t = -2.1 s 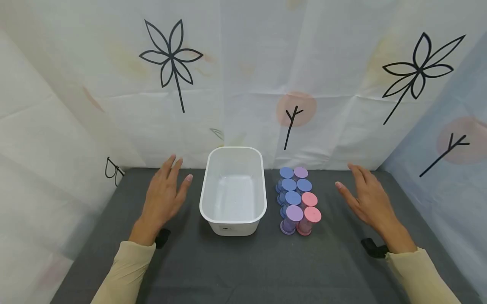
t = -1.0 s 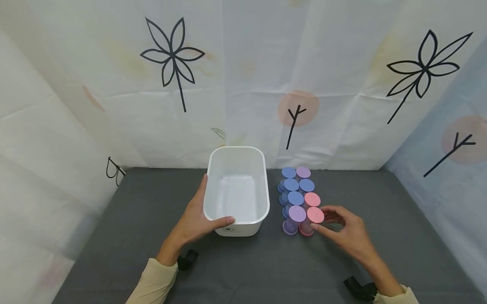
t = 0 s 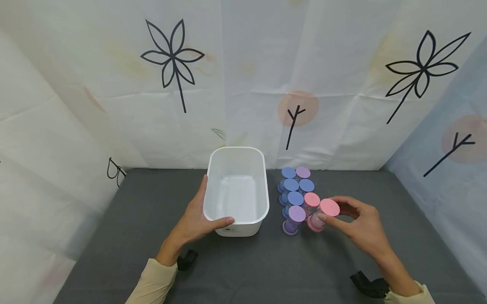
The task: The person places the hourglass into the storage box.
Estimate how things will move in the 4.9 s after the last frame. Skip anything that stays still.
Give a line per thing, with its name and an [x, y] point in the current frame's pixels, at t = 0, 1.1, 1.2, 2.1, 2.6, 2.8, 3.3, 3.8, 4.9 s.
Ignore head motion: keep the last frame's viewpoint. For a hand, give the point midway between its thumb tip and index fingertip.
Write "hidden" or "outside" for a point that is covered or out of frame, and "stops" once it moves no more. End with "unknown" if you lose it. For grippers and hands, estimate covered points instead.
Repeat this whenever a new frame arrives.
pink hourglass: [323, 215] [304, 174] [299, 170] [250, 164] [238, 159] [236, 158] [229, 164] [228, 169] [231, 174]
right hand: [324, 210] [307, 167] [300, 163] [247, 155] [234, 151] [232, 150] [224, 156] [223, 163] [226, 169]

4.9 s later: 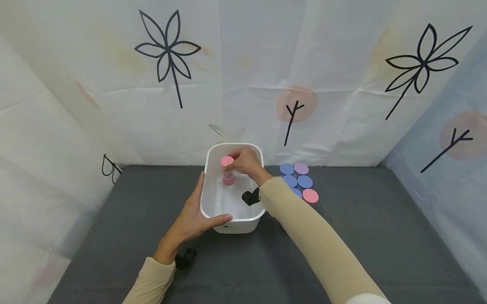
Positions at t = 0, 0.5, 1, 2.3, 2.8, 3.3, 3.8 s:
right hand: [223, 166] [223, 167] [226, 159] [248, 164] [270, 174] [295, 184] [302, 197]

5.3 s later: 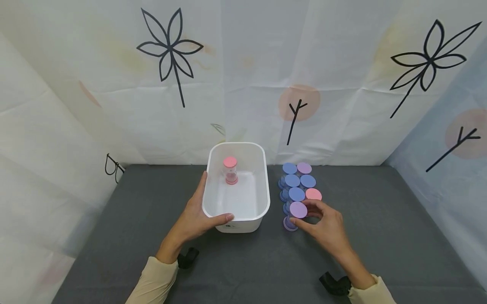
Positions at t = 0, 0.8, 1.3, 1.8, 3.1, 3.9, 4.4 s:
purple hourglass: [294, 216] [296, 217] [295, 213] [298, 197] [261, 160] [250, 162] [247, 163]
right hand: [296, 213] [296, 213] [297, 209] [301, 192] [260, 151] [247, 153] [243, 156]

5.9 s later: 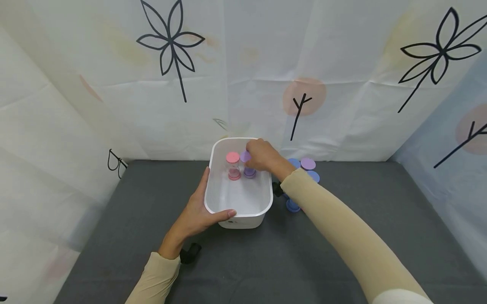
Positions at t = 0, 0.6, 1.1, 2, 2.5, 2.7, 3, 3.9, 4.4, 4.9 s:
right hand: [247, 161] [247, 161] [245, 160] [245, 151] [257, 156] [265, 157] [278, 160] [317, 178] [321, 187] [317, 193]

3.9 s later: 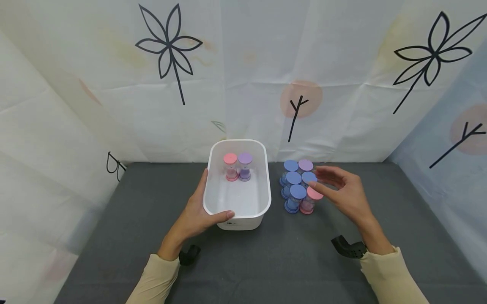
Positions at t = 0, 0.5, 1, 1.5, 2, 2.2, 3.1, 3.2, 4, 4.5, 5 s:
pink hourglass: [310, 200] [310, 200] [310, 200] [311, 201] [316, 198] [318, 194] [304, 176] [299, 173] [255, 171] [240, 177] [235, 176]
right hand: [314, 178] [318, 188] [314, 193] [313, 195] [317, 192] [320, 189] [307, 170] [301, 167] [253, 163] [236, 169] [229, 168]

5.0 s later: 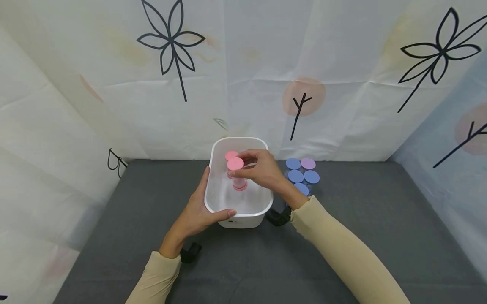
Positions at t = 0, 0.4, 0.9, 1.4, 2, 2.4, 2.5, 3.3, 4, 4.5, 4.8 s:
pink hourglass: [237, 175] [237, 177] [236, 180] [237, 181] [236, 185] [236, 184] [236, 184] [234, 182] [235, 178] stops
right hand: [231, 166] [230, 170] [230, 175] [231, 176] [233, 182] [233, 181] [233, 181] [232, 179] [233, 173] stops

